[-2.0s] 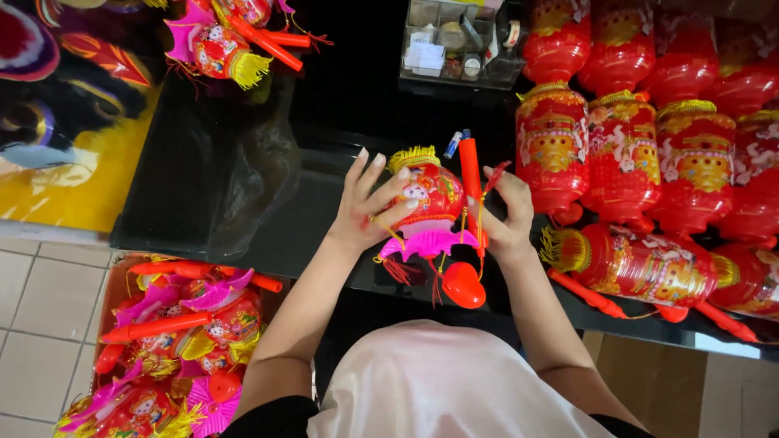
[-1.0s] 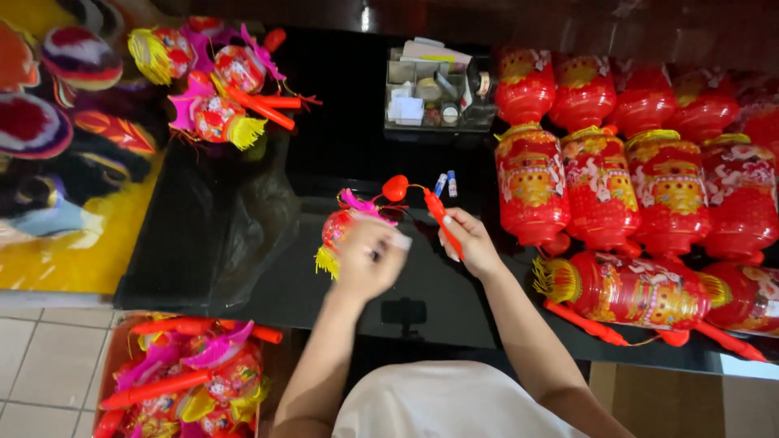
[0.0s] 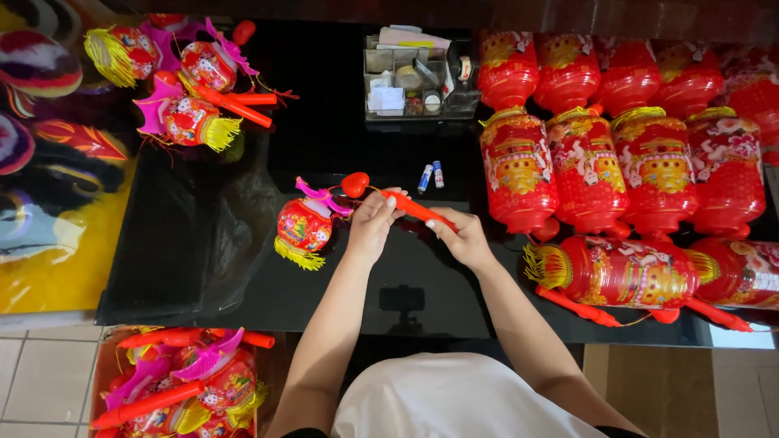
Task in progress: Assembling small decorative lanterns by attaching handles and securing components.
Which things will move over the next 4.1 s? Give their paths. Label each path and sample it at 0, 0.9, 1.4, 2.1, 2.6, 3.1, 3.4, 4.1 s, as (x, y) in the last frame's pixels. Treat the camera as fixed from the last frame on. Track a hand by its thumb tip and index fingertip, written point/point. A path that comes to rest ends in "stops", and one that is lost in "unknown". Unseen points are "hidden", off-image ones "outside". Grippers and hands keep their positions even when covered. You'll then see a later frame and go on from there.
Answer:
red plastic lantern handle: (421, 212) (419, 206) (418, 205) (417, 204) (420, 204) (393, 210) (396, 216) (397, 220)
left hand: (395, 198)/(399, 188) (383, 192)/(387, 191) (379, 190)/(384, 187) (378, 189)/(384, 186) (372, 185)/(381, 187) (392, 197)/(379, 195) (398, 199)/(389, 199) (406, 207)/(394, 205)
right hand: (427, 220)/(422, 214) (434, 220)/(440, 196) (433, 222)/(438, 194) (439, 214)/(440, 196) (435, 213)/(435, 202) (407, 219)/(409, 212) (412, 181)/(432, 156) (437, 169)/(425, 169)

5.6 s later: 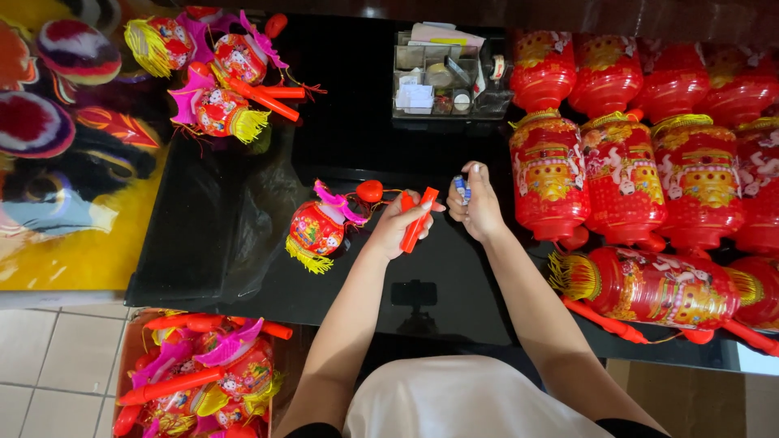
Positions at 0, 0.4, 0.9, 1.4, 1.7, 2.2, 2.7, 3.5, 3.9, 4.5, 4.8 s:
blue and white battery: (460, 189) (460, 192) (454, 190) (460, 191) (460, 194) (445, 191) (443, 189) hidden hidden hidden hidden
blue and white battery: (466, 192) (466, 192) (461, 190) (466, 191) (463, 187) (457, 180) (462, 180) (446, 187) (452, 179) (447, 181) (454, 176)
right hand: (477, 164)/(465, 170) (476, 166)/(460, 172) (468, 168)/(451, 174) (469, 168)/(450, 187) (459, 172)/(451, 169) (450, 180)/(448, 171) (450, 178)/(453, 170) (447, 185)/(439, 164) (455, 173)/(461, 164) (451, 175)/(456, 166) (463, 171)/(464, 164)

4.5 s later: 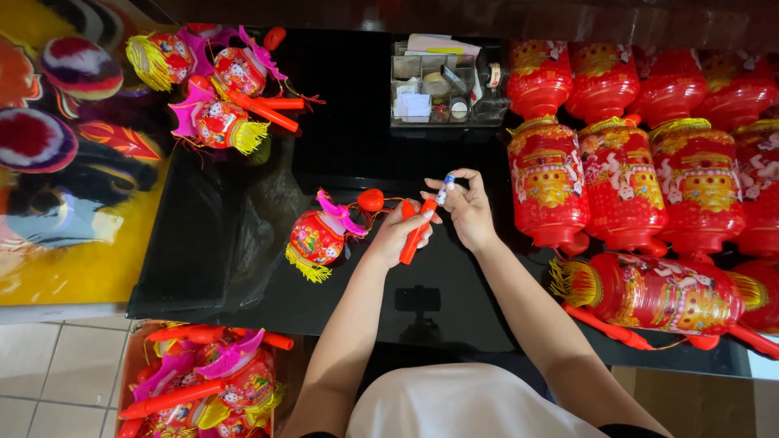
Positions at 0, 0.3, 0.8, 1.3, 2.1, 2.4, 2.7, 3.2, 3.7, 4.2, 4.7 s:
red plastic lantern handle: (417, 231) (418, 232) (419, 232) (418, 232) (414, 230) (412, 233) (410, 229) (412, 187) (423, 194) (419, 194) (428, 196)
left hand: (434, 214)/(420, 210) (434, 215)/(420, 211) (434, 215)/(420, 211) (435, 215)/(422, 211) (429, 213)/(418, 211) (430, 214)/(418, 210) (422, 207)/(412, 206) (397, 173)/(399, 178) (400, 163)/(402, 168) (404, 164)/(403, 169) (410, 176)/(406, 167)
right hand: (448, 183)/(453, 173) (460, 178)/(461, 171) (465, 178)/(456, 170) (448, 188)/(445, 188) (431, 199)/(428, 180) (428, 202)/(424, 208) (424, 203)/(416, 188) (417, 209)/(424, 178) (430, 207)/(423, 180) (429, 210)/(418, 187) (425, 206)/(425, 192)

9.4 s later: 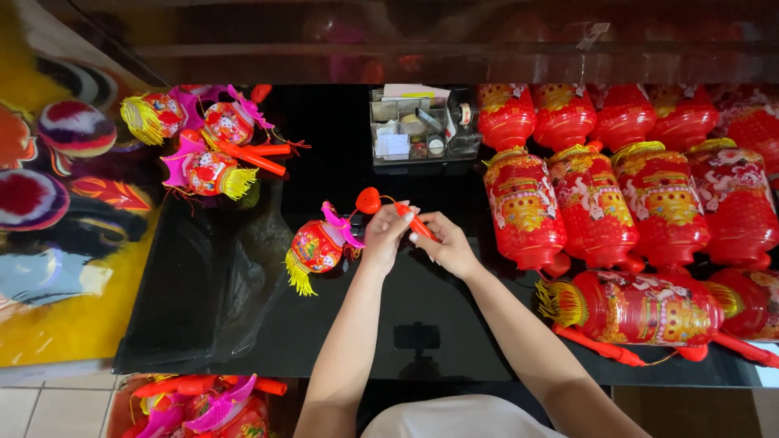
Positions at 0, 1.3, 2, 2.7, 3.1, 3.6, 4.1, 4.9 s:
right hand: (414, 237)/(413, 222) (417, 234)/(416, 228) (417, 231)/(415, 229) (418, 232)/(415, 230) (417, 234)/(419, 229) (423, 228)/(410, 228) (410, 242)/(415, 226) (422, 223)/(419, 240)

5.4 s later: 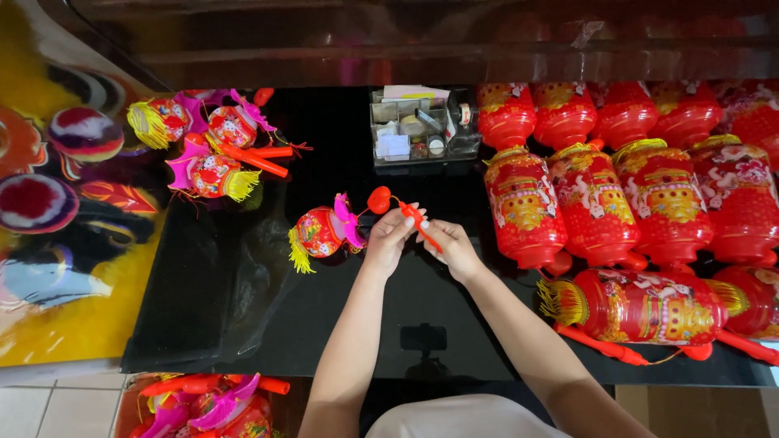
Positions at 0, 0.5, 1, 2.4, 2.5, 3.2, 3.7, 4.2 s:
small round red lantern with pink top and yellow tassel: (321, 232) (321, 232) (321, 232) (321, 232) (321, 232) (356, 228) (401, 249) (381, 231)
red plastic lantern handle: (422, 227) (422, 228) (423, 227) (421, 225) (423, 225) (434, 221) (442, 216) (442, 218)
left hand: (413, 218)/(415, 203) (411, 216)/(415, 209) (413, 215)/(416, 212) (414, 216)/(418, 210) (419, 220)/(421, 211) (375, 242)/(337, 212) (403, 259)/(396, 225) (366, 237)/(370, 227)
right hand: (423, 223)/(419, 239) (422, 222)/(418, 239) (423, 223)/(419, 238) (424, 221)/(421, 239) (426, 222)/(421, 237) (436, 215)/(423, 212) (443, 211)/(429, 209) (446, 206)/(430, 215)

